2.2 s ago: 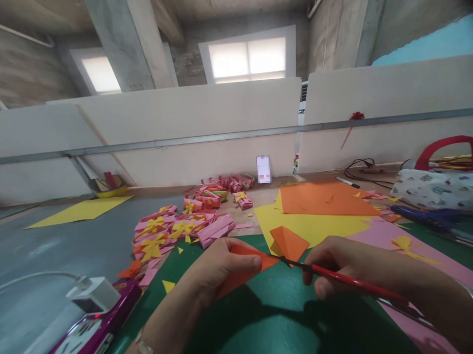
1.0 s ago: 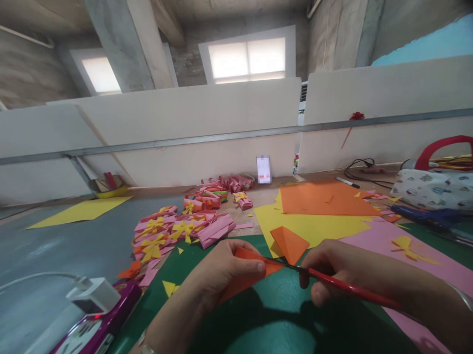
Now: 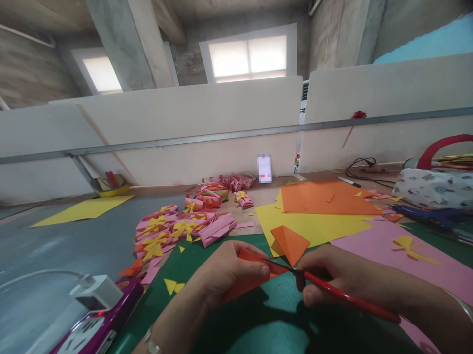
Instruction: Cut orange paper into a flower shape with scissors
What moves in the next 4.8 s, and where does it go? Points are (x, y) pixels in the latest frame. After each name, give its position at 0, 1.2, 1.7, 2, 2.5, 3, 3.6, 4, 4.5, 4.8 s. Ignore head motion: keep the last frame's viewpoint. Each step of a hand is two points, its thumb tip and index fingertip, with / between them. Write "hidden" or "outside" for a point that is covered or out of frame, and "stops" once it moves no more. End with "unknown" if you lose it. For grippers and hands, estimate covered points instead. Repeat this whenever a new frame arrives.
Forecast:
left hand: (277, 274)/(266, 259) (277, 272)/(266, 258) (277, 276)/(268, 257) (279, 280)/(272, 260) (281, 283)/(272, 262) (281, 284)/(272, 250) (280, 283)/(271, 244) stops

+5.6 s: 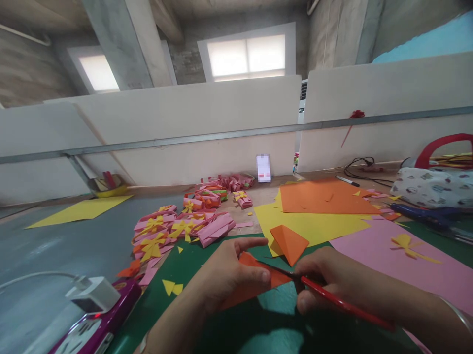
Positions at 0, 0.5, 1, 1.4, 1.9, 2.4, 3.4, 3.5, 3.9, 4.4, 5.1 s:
folded orange paper: (257, 280) (259, 281) (261, 279) (262, 278) (262, 270) (262, 271) (262, 276) (262, 276) (263, 277) (261, 278) (263, 286)
red-handled scissors: (318, 288) (317, 289) (315, 292) (317, 291) (318, 282) (316, 284) (314, 290) (314, 290) (314, 291) (314, 292) (312, 298)
left hand: (276, 282)/(268, 241) (282, 283)/(273, 239) (280, 282)/(270, 237) (281, 281)/(269, 237) (271, 256)/(265, 235) (270, 259)/(263, 235) (268, 264)/(265, 242) (268, 263)/(264, 241) (268, 264)/(264, 241) (268, 266)/(264, 242) (271, 273)/(268, 244)
right hand: (300, 315)/(314, 307) (295, 307)/(302, 301) (295, 303)/(304, 298) (301, 302)/(307, 300) (296, 295)/(313, 292) (295, 300)/(305, 295) (292, 299)/(310, 304) (294, 297)/(308, 305) (300, 298)/(309, 305) (301, 300)/(311, 307) (298, 307)/(306, 307)

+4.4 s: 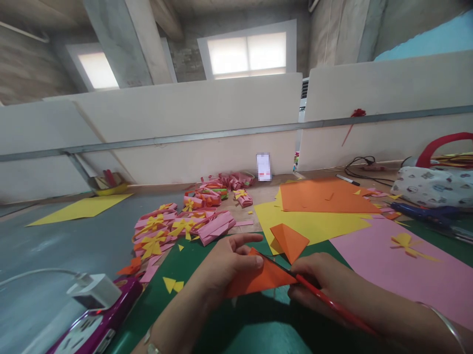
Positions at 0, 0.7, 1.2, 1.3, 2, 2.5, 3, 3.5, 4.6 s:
folded orange paper: (261, 275) (262, 284) (263, 285) (263, 286) (269, 278) (267, 264) (235, 216) (211, 205) (235, 222)
red-handled scissors: (313, 290) (312, 296) (312, 297) (313, 298) (311, 257) (317, 246) (337, 216) hidden (456, 260)
left hand: (268, 264)/(264, 240) (270, 271)/(268, 242) (273, 274)/(269, 244) (274, 274)/(270, 244) (283, 267)/(276, 246) (271, 236)/(273, 239) (246, 226)/(247, 229) (210, 213)/(215, 212) (234, 222)/(242, 224)
right hand: (300, 298)/(311, 304) (298, 304)/(306, 305) (303, 309)/(306, 308) (300, 309)/(307, 309) (290, 276)/(286, 262) (295, 260)/(290, 246) (316, 220)/(312, 213) (420, 236)/(416, 241) (404, 310)/(368, 293)

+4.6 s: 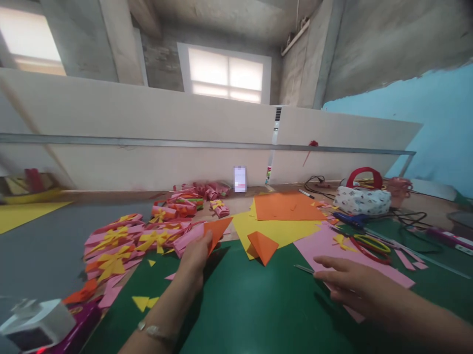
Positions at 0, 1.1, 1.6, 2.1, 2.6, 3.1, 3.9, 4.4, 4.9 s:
folded orange paper: (216, 231) (254, 240) (258, 260) (261, 261) (253, 264) (256, 254) (250, 248) (250, 263) (257, 254)
slim metal craft knife: (333, 285) (341, 239) stops
left hand: (215, 231)/(222, 233) (256, 247)/(259, 251) (255, 242)/(264, 260) unknown
right hand: (338, 285)/(318, 279) (264, 235)/(262, 238) (270, 259)/(258, 230) (270, 245)/(267, 229) (268, 252)/(265, 241) (270, 242)/(266, 238) (268, 253)/(260, 257) (265, 260)/(265, 267) (271, 248)/(272, 256)

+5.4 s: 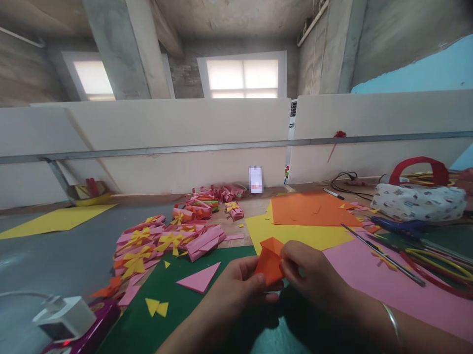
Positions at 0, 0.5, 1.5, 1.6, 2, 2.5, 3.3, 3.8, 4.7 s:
folded orange paper: (270, 267) (271, 270) (284, 283) (283, 281) (285, 270) (284, 274) (269, 264) (277, 274) (281, 262)
left hand: (280, 274)/(282, 264) (280, 275)/(285, 270) (291, 295)/(294, 302) (290, 295)/(293, 301) (265, 263)/(268, 275) (270, 278)/(271, 290) (263, 268)/(263, 274) (268, 282)/(271, 290) (260, 279)/(254, 284)
right hand: (288, 261)/(291, 273) (285, 263)/(292, 272) (287, 258)/(286, 268) (286, 257)/(286, 267) (292, 247)/(293, 256) (279, 290)/(283, 278) (285, 266)/(282, 276) (282, 277)/(293, 284) (296, 270)/(303, 273)

